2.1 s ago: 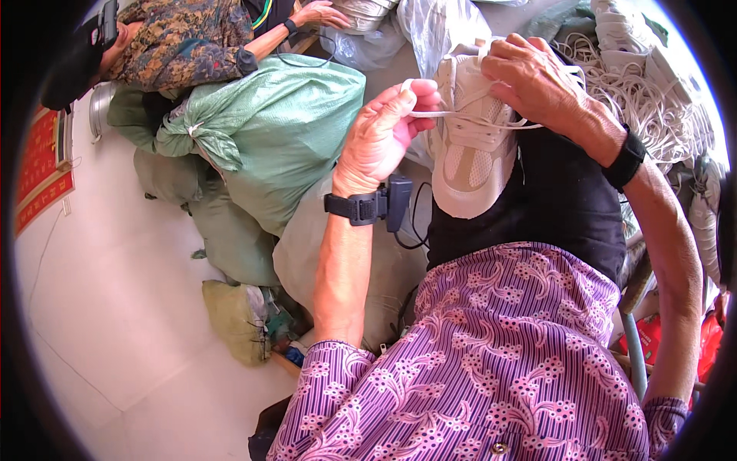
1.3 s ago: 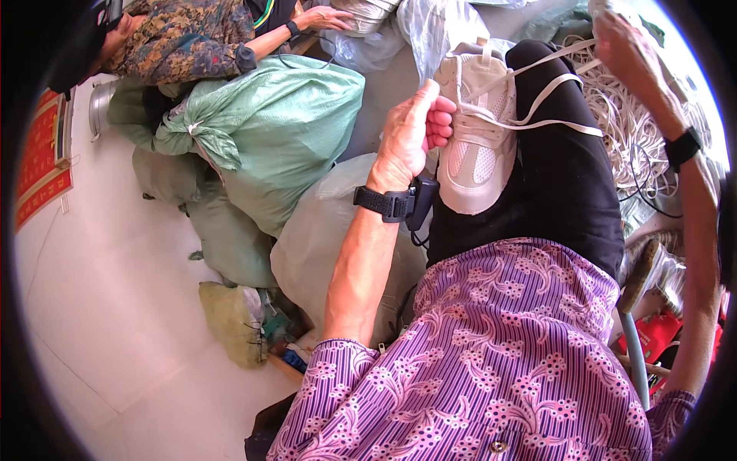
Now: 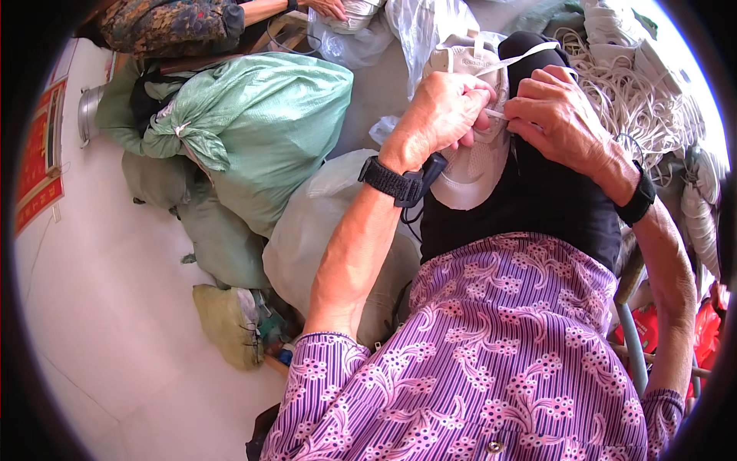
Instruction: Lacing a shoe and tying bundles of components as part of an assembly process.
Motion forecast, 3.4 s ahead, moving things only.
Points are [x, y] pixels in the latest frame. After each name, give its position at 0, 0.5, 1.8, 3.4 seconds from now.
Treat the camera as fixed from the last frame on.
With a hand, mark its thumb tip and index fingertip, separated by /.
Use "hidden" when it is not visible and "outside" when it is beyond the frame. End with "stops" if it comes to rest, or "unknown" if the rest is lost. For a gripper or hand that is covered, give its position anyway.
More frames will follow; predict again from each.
white shoelace: [496, 111] [505, 88] [513, 102] [521, 85]
left hand: [488, 93]/[493, 100] [496, 108]/[499, 114] [501, 118]/[496, 105] [437, 63]/[443, 70]
right hand: [519, 122]/[518, 114] [514, 118]/[513, 108] outside/[515, 11] unknown

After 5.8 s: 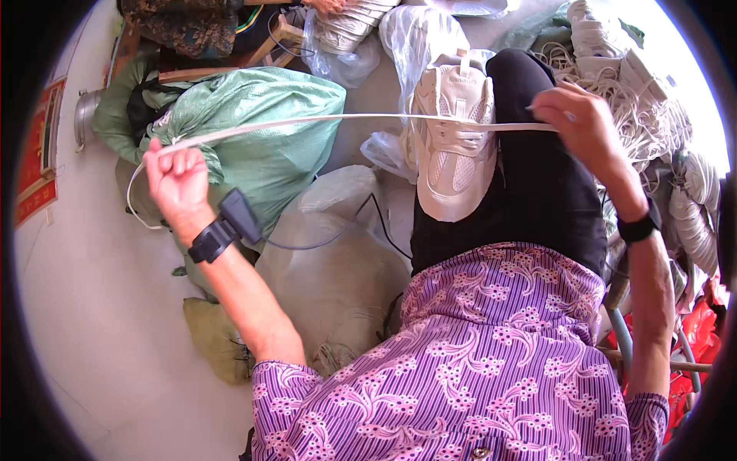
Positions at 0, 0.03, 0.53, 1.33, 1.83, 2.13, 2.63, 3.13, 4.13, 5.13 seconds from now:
white shoelace: [420, 118] [421, 119] [396, 138] [440, 117] [447, 117] [448, 118] [453, 118] [448, 128] [424, 109] [485, 117]
left hand: [147, 149]/[157, 133] [144, 161]/[153, 145] [170, 203]/[173, 197] [393, 85]/[403, 92] [417, 103]/[418, 105] [423, 108]/[420, 114] [423, 108]/[427, 123] [427, 112]/[431, 124] [283, 88]/[293, 77] [437, 115]/[440, 105]
right hand: [543, 110]/[538, 101] [534, 113]/[531, 107] [507, 123]/[507, 122] [495, 118]/[495, 115] [493, 116]/[496, 117] [493, 116]/[496, 115] [468, 86]/[465, 81] [441, 103]/[435, 105] [474, 84]/[466, 73] [558, 66]/[561, 60]

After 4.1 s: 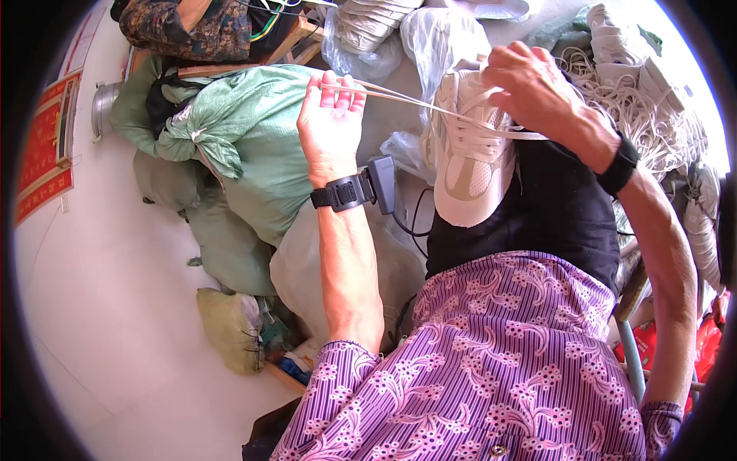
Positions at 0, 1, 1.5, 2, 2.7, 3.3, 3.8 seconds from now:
white shoelace: [449, 113] [510, 125] [500, 129] [509, 126] [482, 120] [508, 108] [507, 111]
left hand: [307, 86]/[318, 75] [461, 121]/[465, 111] [463, 107]/[468, 101] [465, 111]/[465, 103] [455, 117]/[451, 113] [500, 112]/[504, 114] [503, 120]/[507, 127]
right hand: [499, 91]/[492, 79] [583, 76]/[587, 70] [506, 94]/[509, 86] [544, 56]/[549, 56] [514, 121]/[521, 119] [521, 129]/[522, 126] [518, 126]/[511, 99]

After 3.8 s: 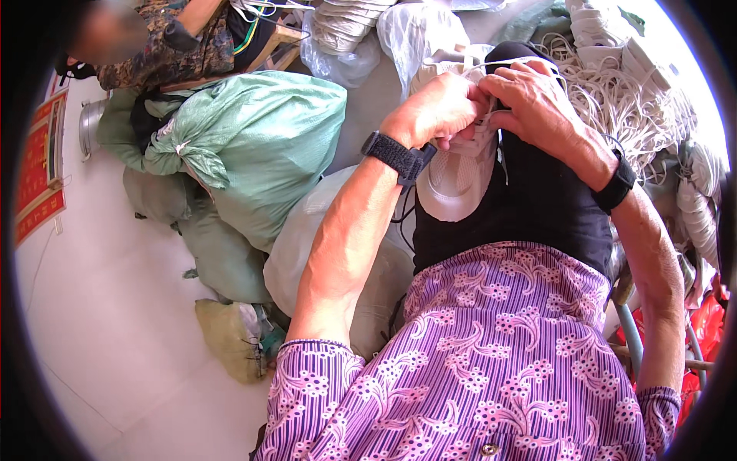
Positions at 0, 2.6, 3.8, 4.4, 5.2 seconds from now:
white sneaker: [458, 137] [447, 137] [452, 146] [451, 146] [444, 148]
white shoelace: [486, 101] [495, 89] [491, 94] [505, 89] [467, 110]
left hand: [483, 110]/[488, 117] [432, 70]/[421, 59] [483, 100]/[446, 66] [496, 117]/[459, 70] [438, 73]/[436, 72]
right hand: [498, 115]/[489, 89] [528, 14]/[525, 6] [502, 112]/[497, 103] [520, 69]/[521, 62] [488, 93]/[482, 86]

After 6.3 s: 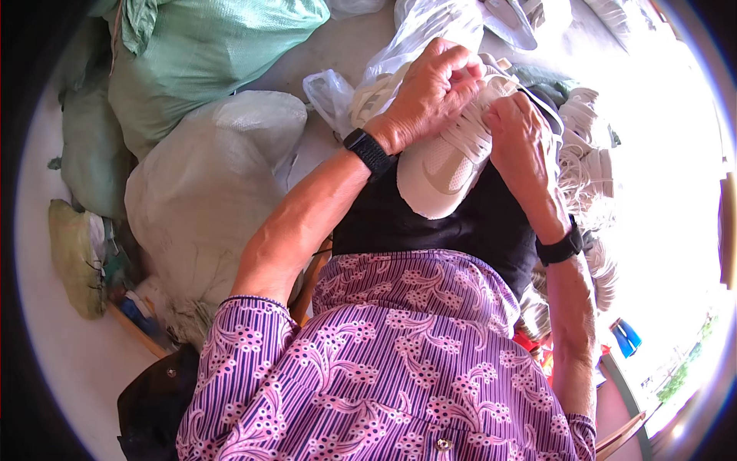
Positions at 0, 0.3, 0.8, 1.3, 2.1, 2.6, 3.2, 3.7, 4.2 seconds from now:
white sneaker: [454, 138] [457, 140] [474, 141] [474, 141] [474, 141] [460, 134] [452, 134] [453, 136] [469, 144]
white shoelace: [476, 118] [485, 118] [497, 116] [511, 133] [513, 94] [519, 121] [483, 83] [438, 41] [499, 104]
left hand: [480, 83]/[475, 73] [486, 107]/[486, 94] [401, 16]/[394, 10] [527, 99]/[522, 93] [495, 54]/[485, 72] [469, 93]/[462, 83] [376, 3]/[347, 23] unknown
right hand: [488, 117]/[497, 118] [490, 117]/[499, 115] [589, 126]/[577, 109] [579, 86]/[557, 67] [557, 120]/[535, 138] [611, 132]/[591, 157] [485, 103]/[491, 109] [505, 110]/[504, 105] [564, 82]/[551, 75]

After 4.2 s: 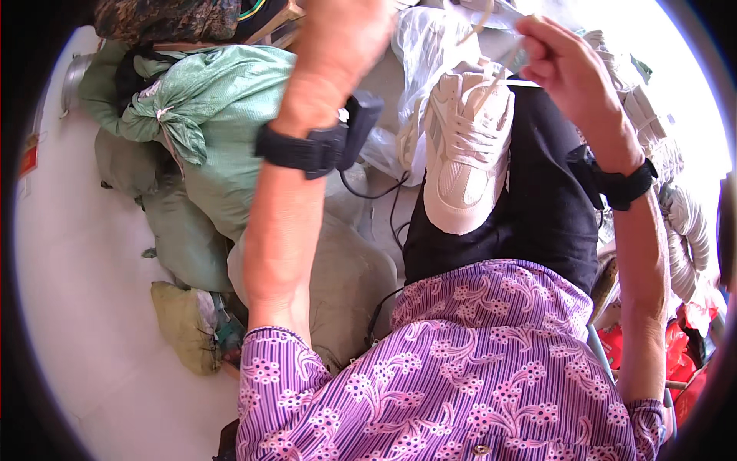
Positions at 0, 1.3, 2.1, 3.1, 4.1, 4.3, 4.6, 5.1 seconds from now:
white shoelace: [481, 92] [509, 84] [496, 106] [473, 122] [474, 123] [481, 123] stops
left hand: outside [460, 61]/[479, 94] [496, 116]/[497, 99] [459, 111]/[450, 105] [464, 107]/[459, 101] [470, 111]/[467, 105] stops
right hand: [531, 29]/[518, 31] [555, 64]/[523, 50] [509, 126]/[513, 124] [499, 106]/[483, 95] [496, 104]/[489, 92] [500, 105]/[494, 95] [498, 103]/[494, 96] [500, 106]/[497, 102]

